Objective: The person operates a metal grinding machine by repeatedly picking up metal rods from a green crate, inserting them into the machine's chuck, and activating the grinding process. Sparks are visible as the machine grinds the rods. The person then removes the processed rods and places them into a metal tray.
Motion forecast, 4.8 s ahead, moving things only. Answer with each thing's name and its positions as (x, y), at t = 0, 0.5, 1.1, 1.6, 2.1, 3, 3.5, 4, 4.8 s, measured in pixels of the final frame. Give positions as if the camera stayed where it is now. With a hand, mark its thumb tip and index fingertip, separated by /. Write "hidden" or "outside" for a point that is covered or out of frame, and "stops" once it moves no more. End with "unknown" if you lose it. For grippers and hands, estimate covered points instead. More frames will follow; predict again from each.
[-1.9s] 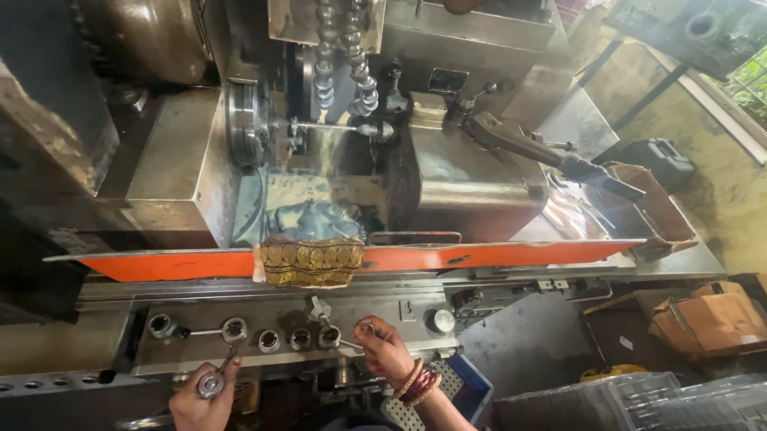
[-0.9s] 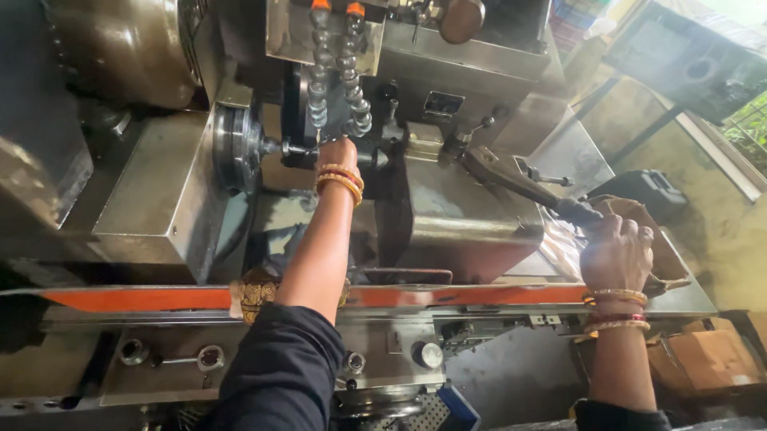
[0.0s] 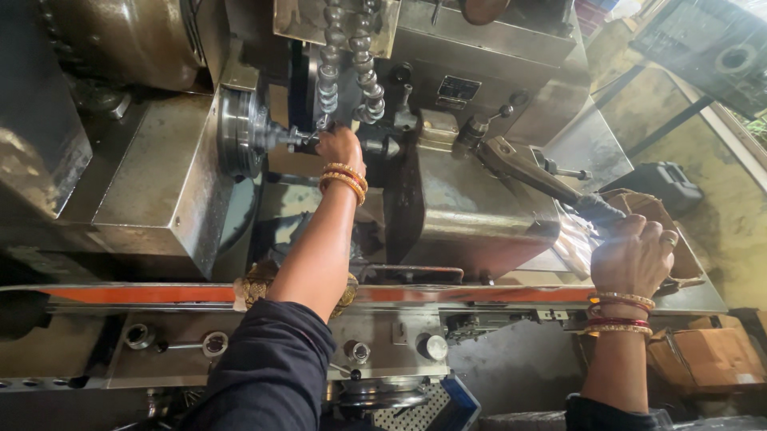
steel rod: (333, 138) (317, 136) (315, 138) (343, 171) (333, 167) (331, 151) hidden hidden outside
steel rod: hidden hidden hidden (337, 154) (325, 147) (331, 134) hidden hidden hidden
round metal drive dog clamp: (295, 139) (296, 133) (293, 136) hidden hidden hidden hidden hidden outside
round metal drive dog clamp: hidden hidden hidden (309, 139) (297, 139) (297, 128) (260, 168) outside hidden
ball-tipped control lever: (181, 346) (181, 346) (181, 346) (181, 346) (181, 346) (181, 346) (183, 373) (186, 405) outside
left hand: (337, 123)/(336, 130) (337, 122)/(335, 131) (332, 116)/(336, 122) (321, 129)/(326, 137) (302, 128)/(313, 134) (300, 123)/(311, 127) (271, 198)/(240, 188) outside outside
right hand: (621, 231)/(629, 234) (622, 232)/(633, 235) (631, 233)/(640, 232) (622, 229)/(642, 223) (624, 229)/(635, 223) (629, 237)/(639, 229) (391, 377)/(370, 345) (197, 387)/(187, 381) outside

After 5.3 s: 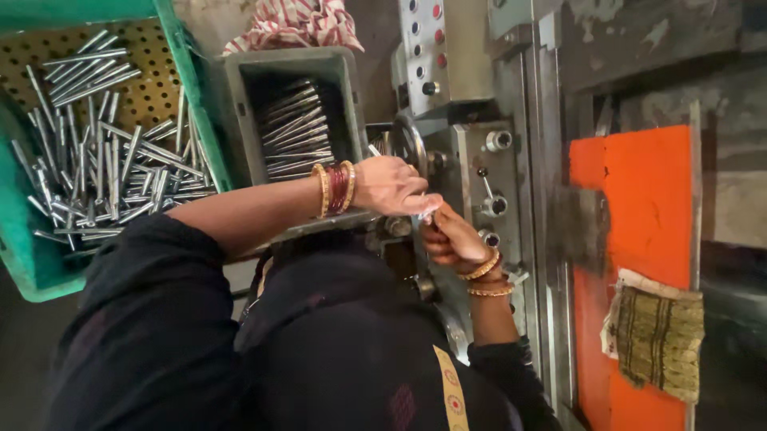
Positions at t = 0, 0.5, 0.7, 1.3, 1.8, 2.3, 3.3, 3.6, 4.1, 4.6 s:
steel rod: (395, 182) (438, 174) (458, 171) hidden hidden hidden hidden hidden hidden hidden
steel rod: hidden hidden hidden hidden hidden (421, 182) (407, 159) (403, 152) (207, 116) (243, 110)
round metal drive dog clamp: (427, 214) (463, 168) (482, 160) (522, 212) (487, 186) (443, 163) (511, 243) (437, 163) (333, 136) (254, 115)
small hex key: hidden (467, 185) (481, 196) (520, 225) (494, 201) hidden hidden hidden hidden hidden
ball-tipped control lever: (505, 298) (505, 298) (505, 298) (505, 298) (505, 298) (505, 298) hidden hidden (495, 276) (499, 286)
left hand: (425, 204)/(434, 193) (454, 165)/(449, 147) (461, 165)/(458, 162) (217, 75)/(210, 62) (290, 94)/(287, 87) (446, 171)/(451, 158) (522, 263)/(515, 237) (445, 160)/(439, 156) (251, 113)/(244, 110) (240, 105)/(237, 101)
right hand: (439, 205)/(433, 214) (479, 186)/(472, 189) (496, 176)/(489, 179) (531, 227)/(517, 228) (485, 202)/(479, 205) (450, 186)/(441, 187) (510, 270)/(498, 268) (517, 282)/(509, 286) (510, 271)/(505, 275) (513, 294)/(507, 296)

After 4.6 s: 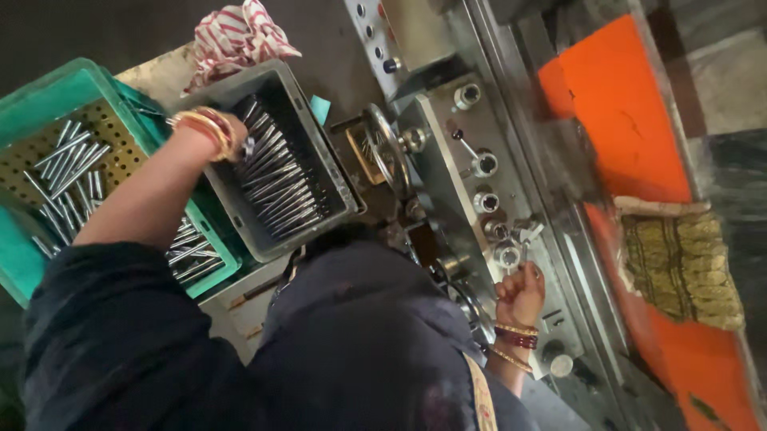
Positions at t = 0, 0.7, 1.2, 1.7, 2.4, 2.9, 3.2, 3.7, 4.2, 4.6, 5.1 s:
steel rod: (237, 144) (242, 104) (249, 106) (258, 53) (475, 235) outside outside hidden hidden hidden hidden
round metal drive dog clamp: (248, 146) (251, 102) (257, 106) (259, 48) (476, 234) outside hidden hidden hidden hidden hidden
ball-tipped control lever: (525, 254) (525, 257) (525, 261) (524, 260) (494, 281) (520, 292) (520, 292) (520, 292) (520, 292) hidden hidden
left hand: (233, 141)/(230, 137) (251, 119)/(240, 113) (260, 112)/(250, 107) (291, 56)/(286, 69) (486, 258)/(479, 253) outside outside outside outside outside outside
right hand: (531, 263)/(525, 266) (528, 266)/(526, 270) (526, 272)/(521, 271) (522, 269)/(520, 270) (535, 316)/(531, 308) outside outside outside outside outside outside

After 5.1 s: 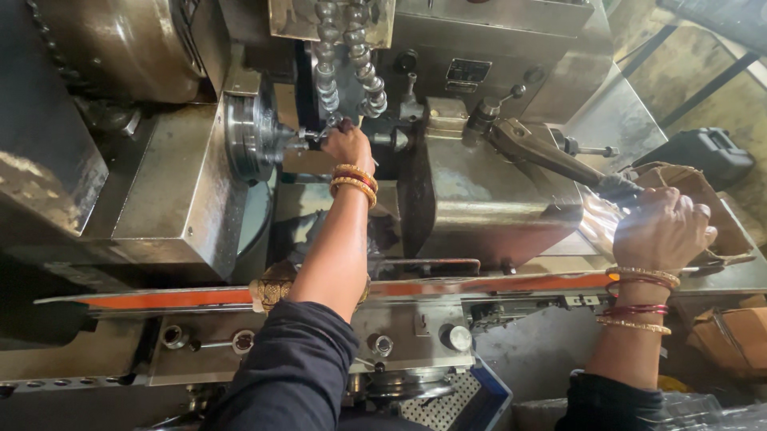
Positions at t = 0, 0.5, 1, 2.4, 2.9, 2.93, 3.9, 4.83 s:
long tailstock lever with black grip: (578, 171) (574, 170) (579, 167) (591, 174) (512, 178) stops
steel rod: (330, 138) (335, 147) (339, 156) (337, 153) hidden hidden hidden outside
steel rod: hidden (356, 140) (333, 140) (338, 136) hidden hidden hidden hidden
round metal drive dog clamp: hidden (323, 124) (301, 132) (299, 133) hidden hidden hidden hidden
round metal drive dog clamp: (303, 138) hidden hidden hidden hidden hidden outside outside
left hand: (346, 118)/(350, 129) (331, 115)/(335, 116) (309, 122)/(314, 125) (312, 123)/(321, 128) (267, 196)/(246, 195) (235, 222)/(205, 224) outside outside
right hand: (652, 214)/(656, 212) (638, 216)/(652, 210) (645, 203)/(659, 205) (651, 206)/(659, 201) (452, 320)/(434, 293) (426, 327)/(403, 308) (237, 383)/(229, 374) outside

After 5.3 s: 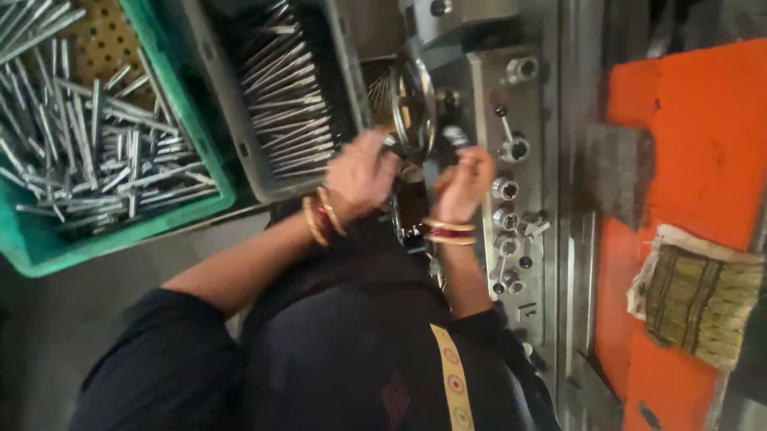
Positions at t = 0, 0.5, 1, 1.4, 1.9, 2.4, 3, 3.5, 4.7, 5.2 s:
steel rod: (381, 146) (251, 102) (114, 56) hidden hidden hidden hidden hidden hidden hidden
steel rod: hidden hidden hidden (371, 81) (481, 157) (513, 179) (552, 206) (535, 137) (543, 139) (546, 146)
round metal drive dog clamp: (457, 139) (521, 155) (526, 160) (516, 143) (516, 139) (558, 180) (553, 206) (535, 137) (543, 139) (546, 146)
left hand: (385, 158)/(381, 141) (217, 92)/(217, 81) (110, 47)/(111, 39) (361, 63)/(365, 47) (513, 151)/(534, 127) (570, 194)/(589, 178) (562, 220)/(555, 198) (554, 153)/(538, 141) (563, 154)/(547, 140) (566, 161)/(544, 147)
right hand: (470, 157)/(467, 157) (531, 174)/(522, 173) (538, 181)/(529, 179) (513, 167)/(510, 168) (513, 160)/(501, 163) (546, 182)/(530, 185) (532, 215)/(507, 221) (574, 303)/(565, 298) (582, 296)/(573, 291) (582, 295)/(571, 290)

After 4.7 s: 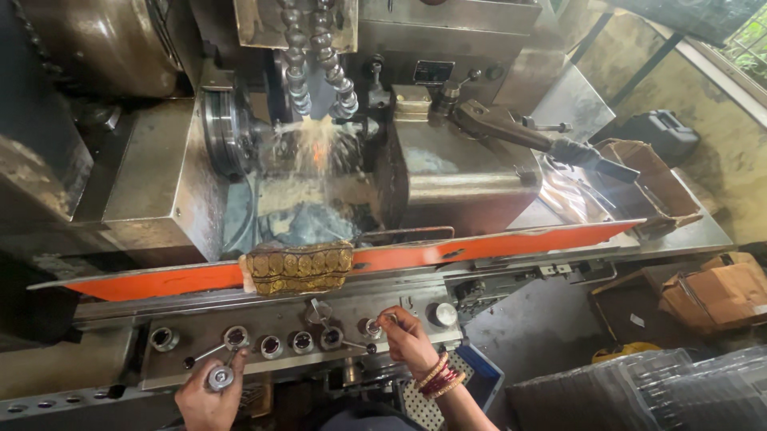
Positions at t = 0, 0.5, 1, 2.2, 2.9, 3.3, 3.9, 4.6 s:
long tailstock lever with black grip: (543, 144) (543, 144) (543, 144) (543, 144) (539, 119) (543, 121) (545, 121) (528, 130)
steel rod: (221, 378) (224, 379) (227, 379) (251, 194) hidden hidden (347, 135) (332, 130)
round metal drive dog clamp: (276, 128) (276, 128) (276, 128) (276, 128) (276, 128) (291, 106) (292, 111) hidden
round metal drive dog clamp: (221, 378) (224, 379) (227, 379) (251, 191) hidden hidden hidden (298, 122)
left hand: (241, 354)/(224, 371) (244, 355)/(227, 378) (248, 355)/(231, 377) (290, 188)/(284, 201) (335, 124)/(334, 127) (325, 104)/(326, 111) (324, 104)/(326, 113) (307, 109)/(309, 111)
right hand: (384, 319)/(380, 325) (382, 320)/(378, 327) (380, 322)/(377, 327) (424, 194)/(428, 192) (605, 144)/(611, 143) (603, 144)/(608, 144) (609, 144)/(616, 142) (591, 155)/(599, 145)

